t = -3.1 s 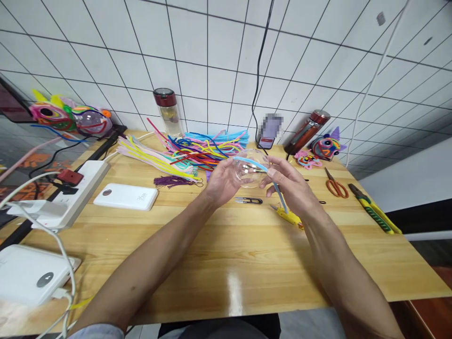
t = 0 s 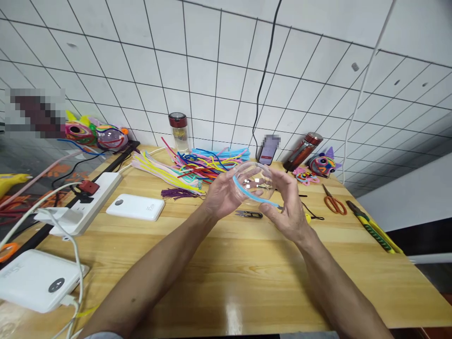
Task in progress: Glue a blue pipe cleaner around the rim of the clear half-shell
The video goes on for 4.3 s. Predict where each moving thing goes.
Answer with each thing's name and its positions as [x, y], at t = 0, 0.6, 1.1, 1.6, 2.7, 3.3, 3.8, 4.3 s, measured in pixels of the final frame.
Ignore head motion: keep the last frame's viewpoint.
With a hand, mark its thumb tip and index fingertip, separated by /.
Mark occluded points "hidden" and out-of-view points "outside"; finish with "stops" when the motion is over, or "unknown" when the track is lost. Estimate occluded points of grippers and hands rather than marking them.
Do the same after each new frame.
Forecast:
light blue pipe cleaner: [254, 198] [254, 189] [257, 189] [257, 185] [259, 181] [257, 179] [256, 180] [261, 182]
left hand: [235, 168]/[251, 165] [252, 179]/[248, 161] [257, 185]/[250, 162] [252, 178]/[248, 160] [246, 170]/[249, 165] [240, 164]/[248, 163] [235, 164]/[252, 169] [245, 175]/[249, 165]
right hand: [257, 205]/[269, 170] [260, 192]/[269, 173] [260, 190]/[270, 175] [261, 189]/[270, 174] [267, 184]/[269, 178] [268, 183]/[270, 183] [269, 184]/[273, 197] [269, 183]/[275, 194]

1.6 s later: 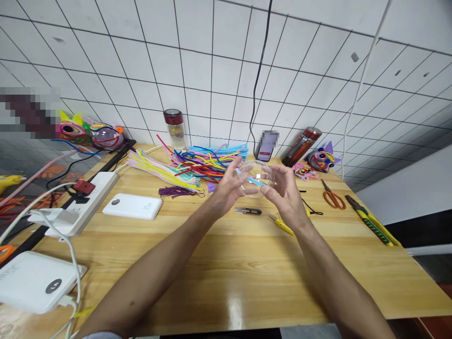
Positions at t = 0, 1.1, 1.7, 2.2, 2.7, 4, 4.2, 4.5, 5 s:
clear plastic half-shell: [254, 179] [251, 176] [251, 175] [251, 177] [254, 178] [231, 216] [230, 218] [234, 220] [231, 215]
light blue pipe cleaner: [255, 182] [256, 177] [254, 175] [253, 177] [259, 178] [233, 209] [233, 209] [237, 210] [238, 205]
left hand: [249, 175]/[245, 156] [243, 167]/[246, 162] [237, 160]/[245, 159] [232, 160]/[249, 165] [242, 171]/[246, 161] [239, 232]/[240, 203] [239, 231]/[239, 203] [241, 235]/[242, 205] [241, 229]/[240, 197]
right hand: [258, 185]/[268, 170] [265, 180]/[266, 174] [266, 178]/[267, 179] [267, 180]/[270, 193] [266, 179]/[273, 190] [240, 210]/[246, 217] [242, 211]/[247, 218] stops

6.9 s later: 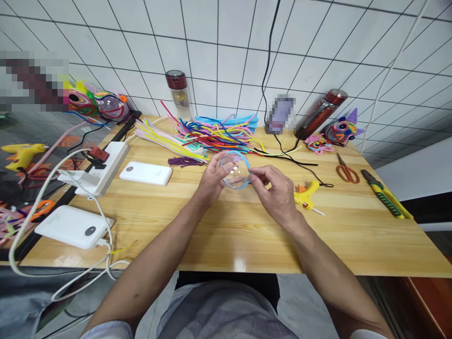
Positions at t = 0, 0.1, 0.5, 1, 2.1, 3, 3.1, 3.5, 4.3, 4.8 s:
clear plastic half-shell: [233, 169] [233, 170] [237, 172] [237, 182] [236, 184] [238, 178] stops
light blue pipe cleaner: [242, 157] [242, 157] [245, 162] [242, 173] [241, 176] [241, 172] [238, 172] [237, 182] [238, 179] [239, 177]
yellow hot glue gun: [304, 198] [304, 198] [304, 198] [304, 198] [304, 198] [304, 198] [304, 198] [304, 198] [298, 199] [279, 184]
left hand: [232, 164]/[227, 153] [230, 162]/[228, 154] [228, 158]/[236, 157] [238, 175]/[239, 166] [245, 186]/[246, 170] [246, 183]/[244, 165] [245, 181]/[244, 165] [241, 180]/[243, 172] stops
right hand: [251, 175]/[246, 173] [248, 178]/[243, 171] [247, 180]/[244, 168] [245, 185]/[241, 177] [246, 179]/[242, 178] [245, 181]/[236, 175] [244, 181]/[235, 173] [289, 186]/[286, 172] [307, 194]/[292, 191] [278, 191]/[271, 185]

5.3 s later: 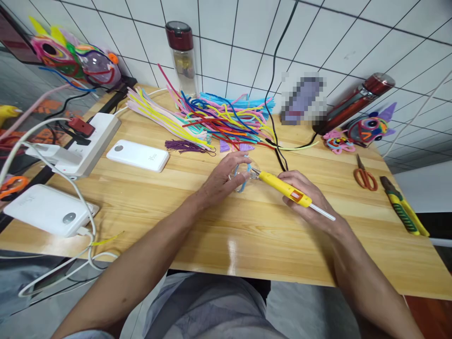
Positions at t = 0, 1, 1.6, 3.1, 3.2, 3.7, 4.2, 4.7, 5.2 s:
left hand: [249, 176]/[252, 163] [249, 176]/[253, 163] [249, 176]/[253, 163] [249, 176]/[254, 164] [249, 177]/[254, 164] [249, 177]/[253, 164] [251, 178]/[255, 163] [254, 181]/[254, 158] [256, 182]/[257, 165]
right hand: [283, 197]/[274, 188] [280, 196]/[274, 191] [280, 197]/[276, 193] [280, 197]/[274, 192] [281, 197]/[275, 192] [282, 198]/[276, 193] [281, 197]/[275, 194] [285, 198]/[283, 199] [289, 197]/[291, 201]

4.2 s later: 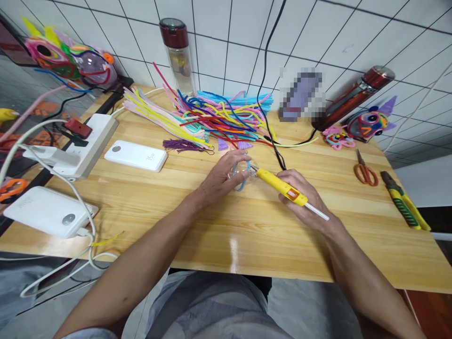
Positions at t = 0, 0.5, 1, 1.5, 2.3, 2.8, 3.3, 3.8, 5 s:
yellow hot glue gun: [281, 186] [284, 188] [282, 188] [279, 187] [282, 189] [315, 183] [310, 186] [299, 199] [316, 196]
left hand: [249, 175]/[253, 160] [252, 178]/[252, 156] stops
right hand: [280, 194]/[273, 191] [284, 195]/[281, 196] [287, 194]/[290, 198] [287, 193]/[293, 200] [290, 196]/[297, 203] [314, 192]/[312, 186] [319, 193]/[307, 180] [302, 208]/[292, 198] [317, 201]/[312, 190]

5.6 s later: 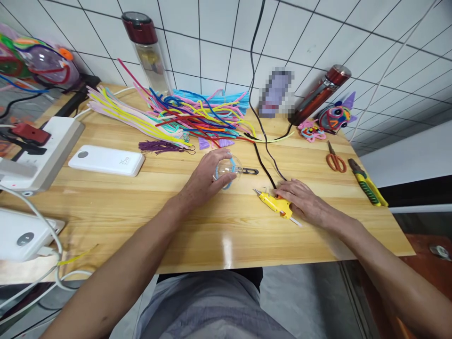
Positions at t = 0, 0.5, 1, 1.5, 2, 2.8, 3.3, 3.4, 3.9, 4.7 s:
yellow hot glue gun: [276, 204] [268, 208] stops
right hand: [290, 201]/[271, 193] [288, 195]/[275, 186] [245, 170]/[230, 163] [245, 175]/[228, 171] [245, 179]/[229, 172] [239, 178]/[230, 166] [240, 183]/[230, 171] [241, 183]/[229, 172] [242, 184]/[234, 168] [243, 178]/[240, 168]

